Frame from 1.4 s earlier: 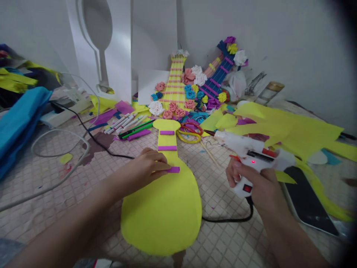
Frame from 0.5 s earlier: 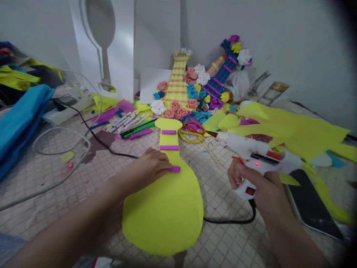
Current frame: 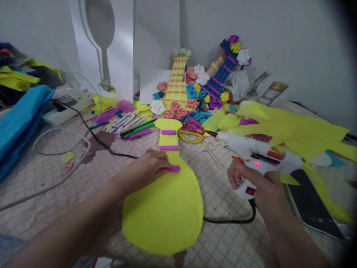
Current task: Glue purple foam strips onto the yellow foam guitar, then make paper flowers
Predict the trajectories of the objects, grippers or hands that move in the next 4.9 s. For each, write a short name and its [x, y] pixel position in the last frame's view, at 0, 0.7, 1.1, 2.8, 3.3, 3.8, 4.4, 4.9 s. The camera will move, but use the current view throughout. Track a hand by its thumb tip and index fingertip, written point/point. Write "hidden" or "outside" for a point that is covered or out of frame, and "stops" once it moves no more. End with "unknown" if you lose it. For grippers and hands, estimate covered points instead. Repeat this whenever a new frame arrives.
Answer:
white hot glue gun: [259, 155] [223, 154] [218, 160] [218, 160] [218, 160] [218, 160] [226, 154] [251, 130]
purple foam strip: [141, 133] [141, 133] [141, 133] [141, 133] [141, 133] [141, 133] [137, 135] [165, 220]
left hand: [172, 172]/[179, 170] [170, 170]/[169, 175] [168, 171]/[172, 174] [133, 157]/[143, 154] [141, 165]/[151, 164] [136, 139]/[142, 134] [134, 140]/[138, 138] [154, 223]/[161, 219]
right hand: [234, 164]/[241, 181] [213, 155]/[214, 164] [258, 167]/[250, 172] unknown

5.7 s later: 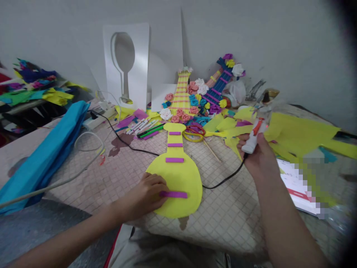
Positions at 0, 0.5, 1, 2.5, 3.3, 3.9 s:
white hot glue gun: [260, 125] [283, 132] [283, 135] hidden [257, 135] [259, 137]
purple foam strip: [173, 194] [174, 194] [173, 196] [150, 151] [145, 144] [145, 144]
left hand: [166, 197]/[170, 195] [168, 196]/[172, 199] [169, 197]/[170, 201] [149, 156]/[154, 155] [152, 135]/[153, 137] [154, 132]/[154, 132]
right hand: [258, 132]/[251, 133] [278, 137]/[269, 134] [275, 141]/[268, 139] unknown

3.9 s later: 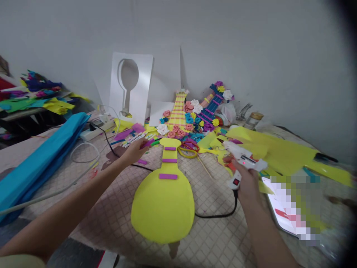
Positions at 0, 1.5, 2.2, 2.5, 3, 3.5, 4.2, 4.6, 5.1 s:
white hot glue gun: [244, 159] [248, 161] [244, 160] [241, 159] [241, 160] [239, 158] [235, 158] [237, 159] [226, 172]
purple foam strip: [147, 144] [196, 149] [174, 174] [166, 192] [168, 192] [167, 192] [168, 193] [175, 178] [177, 169]
left hand: [149, 148]/[150, 147] [205, 154]/[199, 157] [178, 175]/[181, 171] [169, 195]/[176, 193] [170, 194]/[179, 192] [161, 191]/[165, 187] [168, 194]/[176, 196] [172, 183]/[177, 179] [176, 171]/[180, 168]
right hand: [235, 160]/[234, 157] [253, 163]/[247, 171] [242, 162]/[236, 162] [241, 162]/[233, 163] [240, 162]/[232, 162] [239, 163]/[231, 162] [235, 163]/[229, 164] [234, 164]/[228, 163] [212, 177]/[211, 182]

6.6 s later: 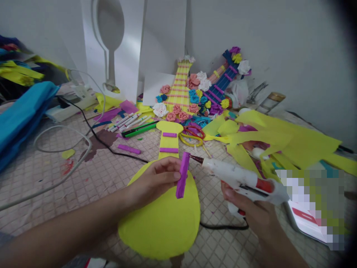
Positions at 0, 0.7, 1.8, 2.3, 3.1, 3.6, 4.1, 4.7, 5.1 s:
white hot glue gun: [244, 182] [243, 185] [240, 190] [239, 190] [238, 192] [237, 190] [236, 193] [256, 169] [269, 163]
purple foam strip: [182, 175] [182, 173] [180, 166] [178, 163] [174, 157] [172, 155] [172, 154] [171, 153] [178, 191]
left hand: [183, 177]/[184, 169] [182, 175]/[184, 167] [179, 169]/[180, 161] [177, 166]/[178, 158] [173, 161]/[175, 154] [172, 159]/[174, 152] [172, 159]/[174, 151] [168, 158]/[171, 151] [171, 196]/[183, 193]
right hand: [223, 189]/[227, 198] [222, 191]/[221, 195] [218, 198]/[225, 206] [219, 197]/[224, 200] [218, 199]/[224, 203] [218, 199]/[225, 202] [215, 203]/[228, 213] [234, 176]/[244, 195] [246, 168]/[253, 190]

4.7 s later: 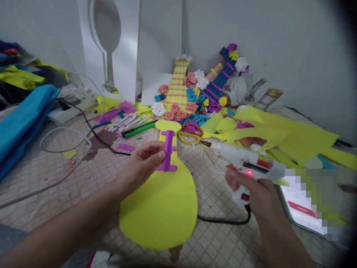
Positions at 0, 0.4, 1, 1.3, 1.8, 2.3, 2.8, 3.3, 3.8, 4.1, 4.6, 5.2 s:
white hot glue gun: [249, 164] [260, 157] [262, 158] [259, 157] [258, 156] [258, 157] [259, 157] [260, 158] [259, 158] stops
purple foam strip: [167, 150] [176, 188] [164, 185] [164, 185] [164, 188] [165, 189] [165, 188] [169, 190] [170, 189] [166, 189] stops
left hand: [165, 155]/[167, 148] [168, 190]/[180, 188] [159, 187]/[170, 184] [159, 187]/[172, 185] [158, 189]/[171, 188] [160, 191]/[171, 187] [160, 191]/[172, 187] [168, 222]/[174, 196] [173, 224]/[174, 193] [174, 231]/[175, 194] [171, 228]/[174, 194] [159, 194]/[171, 190]
right hand: [228, 171]/[239, 189] [239, 162]/[246, 183] [240, 163]/[246, 182] [238, 162]/[245, 182] [237, 163]/[242, 181] [237, 163]/[241, 180] [238, 163]/[241, 181] [238, 163]/[242, 180] [239, 163]/[242, 180] [236, 163]/[240, 180] [235, 165]/[239, 180] [238, 161]/[241, 179]

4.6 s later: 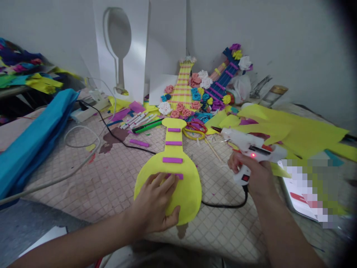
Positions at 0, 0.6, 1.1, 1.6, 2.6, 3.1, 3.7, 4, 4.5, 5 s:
white hot glue gun: [253, 147] [255, 145] [258, 145] [260, 146] [247, 152] [243, 159] [240, 165] [240, 165] [241, 164] [242, 162]
purple foam strip: [139, 143] [139, 143] [141, 143] [140, 139] [176, 144] [190, 153] [193, 157] [193, 157] [192, 157] [191, 154]
left hand: [178, 209]/[181, 181] [168, 177]/[178, 176] [140, 143]/[147, 144] [145, 141]/[147, 139] [179, 138]/[185, 138] [191, 152]/[194, 148] [193, 156]/[192, 151] [193, 156]/[192, 152] [192, 156]/[192, 152] [191, 153]/[190, 149]
right hand: [235, 153]/[239, 167] [238, 150]/[241, 166] [240, 150]/[241, 164] [241, 150]/[242, 164] [229, 157]/[230, 171] [227, 166]/[228, 174] [223, 173]/[227, 181] [221, 173]/[224, 180] [222, 171]/[225, 177] [225, 168]/[223, 175]

